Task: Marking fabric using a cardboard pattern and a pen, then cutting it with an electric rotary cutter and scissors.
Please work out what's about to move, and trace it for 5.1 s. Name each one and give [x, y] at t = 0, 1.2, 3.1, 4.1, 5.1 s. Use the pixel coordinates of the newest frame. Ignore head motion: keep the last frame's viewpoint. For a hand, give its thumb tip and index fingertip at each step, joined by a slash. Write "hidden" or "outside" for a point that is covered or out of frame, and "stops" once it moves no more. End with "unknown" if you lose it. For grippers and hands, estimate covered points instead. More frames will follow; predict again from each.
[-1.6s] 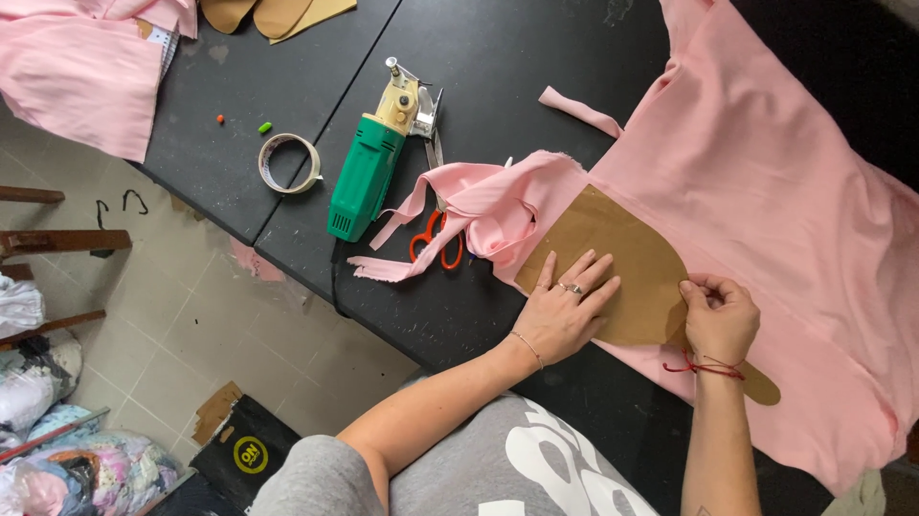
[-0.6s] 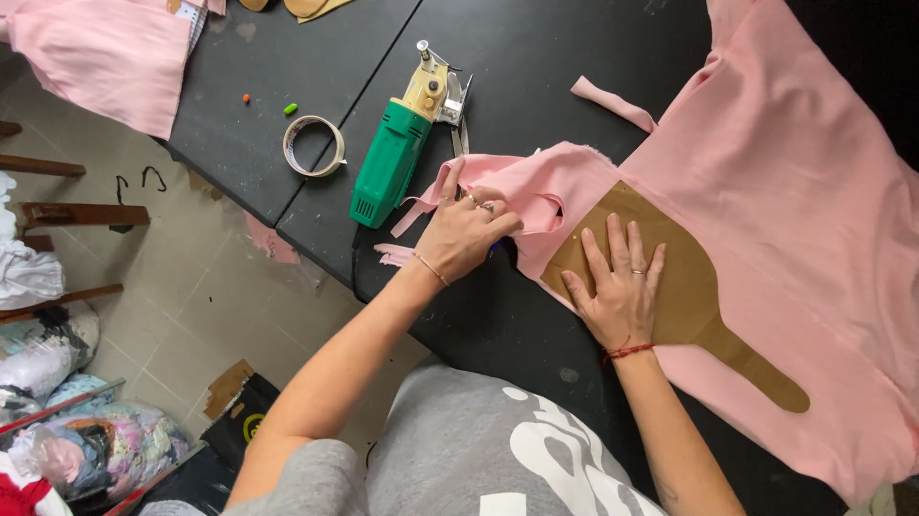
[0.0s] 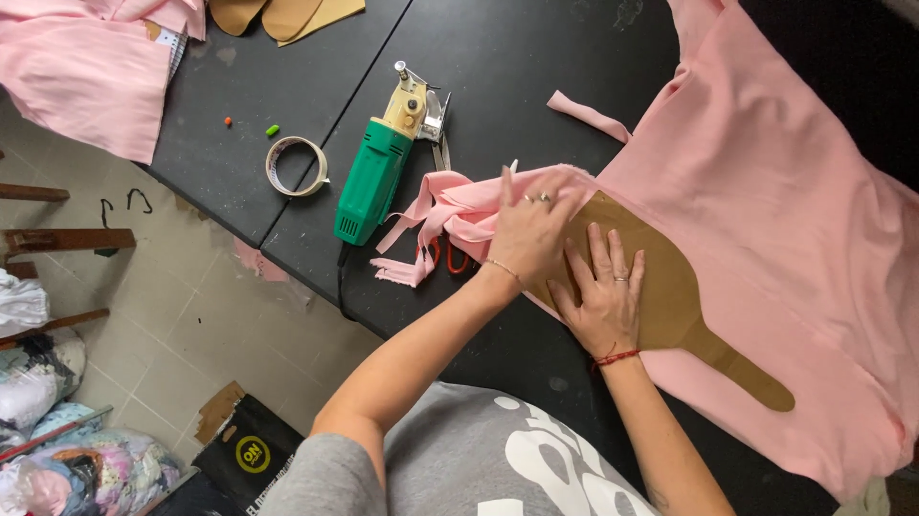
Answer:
blue pen with white cap: hidden hidden [550, 277] [671, 187] [760, 356]
left hand: [558, 213]/[576, 188] [595, 305]/[605, 267] [590, 325]/[604, 293] [592, 315]/[605, 277] [668, 311]/[682, 293]
right hand: [549, 279]/[566, 243] [613, 278]/[622, 243] [552, 304]/[556, 295] [627, 188]/[629, 179] [737, 328]/[736, 317]

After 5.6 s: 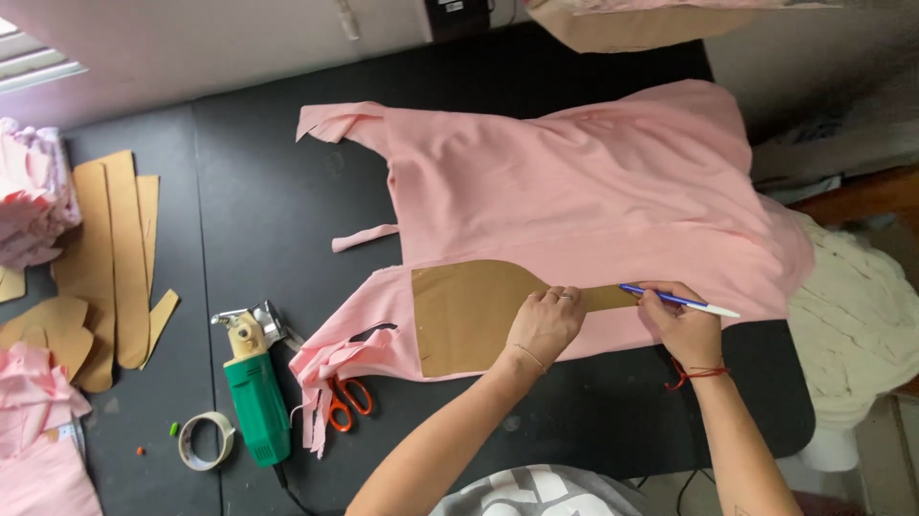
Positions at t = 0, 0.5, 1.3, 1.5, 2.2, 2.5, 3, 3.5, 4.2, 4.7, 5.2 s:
paddle-shaped cardboard pattern: [495, 312] [495, 312] [495, 312] [495, 312] [494, 311] [496, 312] [397, 283] [147, 356] [152, 346] stops
blue pen with white cap: [678, 300] [716, 329] [539, 379] [587, 351] [489, 353] [587, 328] [579, 369] [582, 385] stops
green electric rotary cutter: [254, 384] [254, 384] [254, 384] [254, 384] [254, 384] [254, 384] [254, 384] [254, 384] [285, 453] [436, 492] [428, 451]
left hand: [570, 308]/[576, 302] [618, 298]/[656, 295] [623, 292]/[639, 283] [539, 306]/[551, 297] [428, 368]/[435, 367] [424, 368]/[422, 354] [341, 363]/[337, 354] [171, 439]/[163, 434] outside/[150, 513] [347, 420]/[352, 400] [363, 410]/[364, 395]
right hand: [649, 293]/[644, 283] [694, 310]/[693, 300] [537, 367]/[536, 359] [549, 353]/[546, 354] [460, 373]/[456, 366] [555, 346]/[555, 349] [554, 422]/[569, 406] [260, 453]/[266, 430] [255, 490]/[285, 431] [398, 505]/[432, 477] [380, 464]/[431, 437]

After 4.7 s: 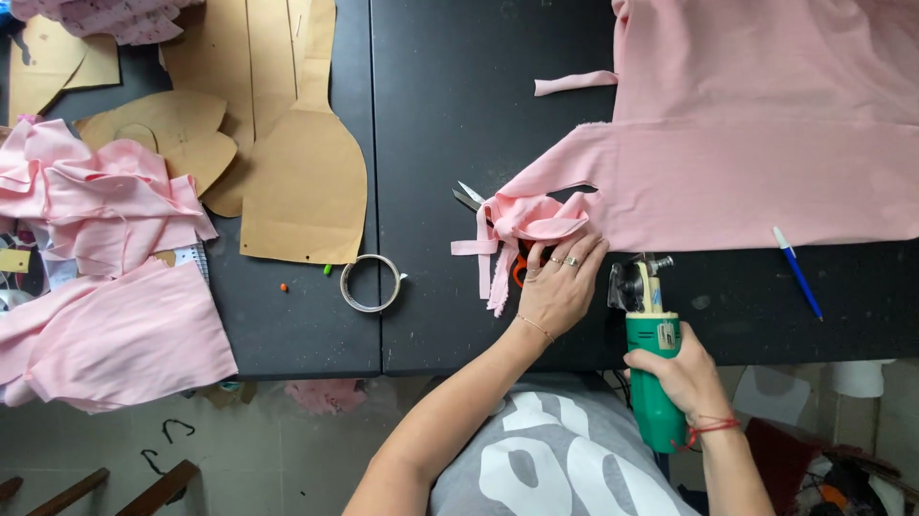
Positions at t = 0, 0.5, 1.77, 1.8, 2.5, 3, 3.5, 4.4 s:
green electric rotary cutter: [653, 351] [655, 310] [654, 153] [654, 146] [603, 276] [569, 291] [670, 357] [565, 284]
ragged pink fabric scrap: [538, 212] [538, 212] [545, 206] [545, 203] [267, 483] [313, 390] [313, 390] hidden
left hand: [584, 266]/[602, 243] [590, 261]/[603, 243] [590, 258]/[596, 235] [589, 252]/[595, 231] outside [312, 436]/[285, 434] [553, 308]/[563, 304] [605, 194]/[629, 209]
right hand: [623, 358]/[647, 338] [618, 313]/[651, 298] [630, 157]/[642, 151] [631, 162]/[640, 151] [588, 273]/[575, 270] [550, 308]/[550, 300] [646, 354]/[653, 347] [579, 254]/[575, 268]

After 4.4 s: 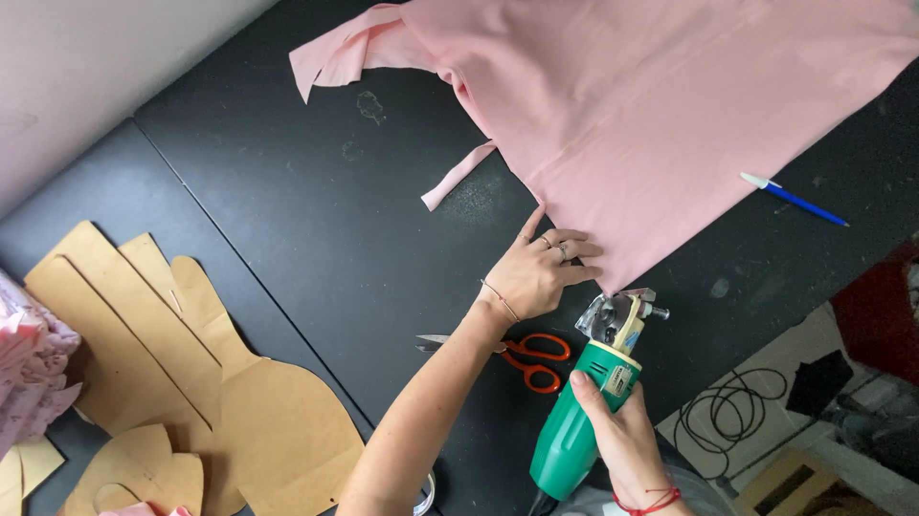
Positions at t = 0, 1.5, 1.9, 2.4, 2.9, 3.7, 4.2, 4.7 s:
green electric rotary cutter: [592, 394] [673, 307] [725, 283] [747, 238] [744, 210] [778, 170] [825, 154] [871, 137]
left hand: [567, 269]/[600, 271] [570, 261]/[602, 265] [574, 259]/[604, 264] [593, 226]/[601, 225] [592, 208]/[600, 184] [591, 204]/[596, 183] [591, 204]/[595, 185] [592, 210]/[599, 198]
right hand: [586, 371]/[590, 368] [669, 277]/[671, 279] [709, 260]/[709, 273] [730, 217]/[721, 225] [737, 176]/[727, 195] [781, 128]/[773, 166] [820, 117]/[811, 148] [846, 117]/[838, 143]

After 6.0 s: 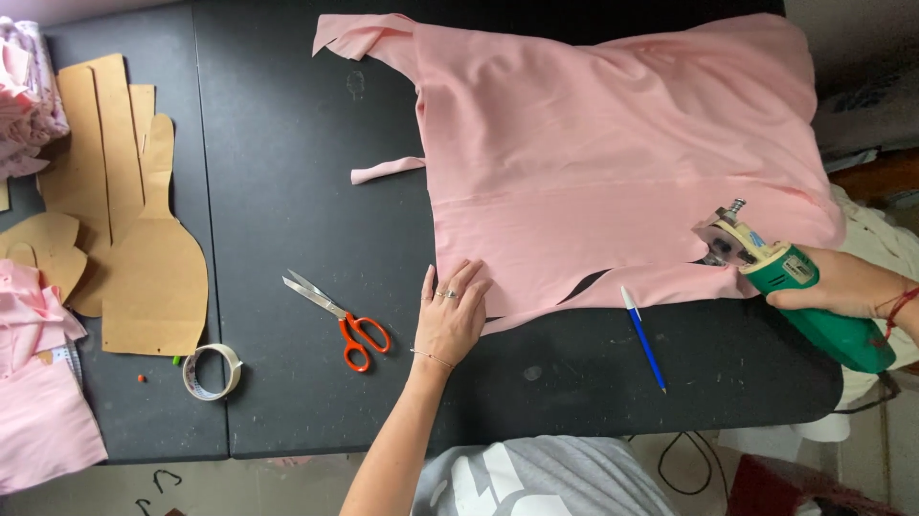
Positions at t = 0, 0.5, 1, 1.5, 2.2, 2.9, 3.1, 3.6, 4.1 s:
green electric rotary cutter: [793, 284] [786, 256] [745, 235] [701, 234] [667, 244] [612, 206] [602, 195] [549, 178] [465, 185]
left hand: [478, 291]/[487, 283] [473, 290]/[485, 281] [467, 292]/[480, 280] [491, 283]/[504, 275] [556, 286]/[569, 265] [559, 279]/[564, 265] [564, 285]/[566, 265] [565, 285]/[563, 266] [561, 283]/[557, 262]
right hand: [765, 299]/[762, 265] [776, 284]/[764, 254] [750, 266]/[724, 240] [704, 269]/[674, 232] [651, 271]/[650, 241] [599, 234]/[599, 207] [593, 224]/[578, 195] [544, 210]/[539, 187] [468, 221]/[463, 187]

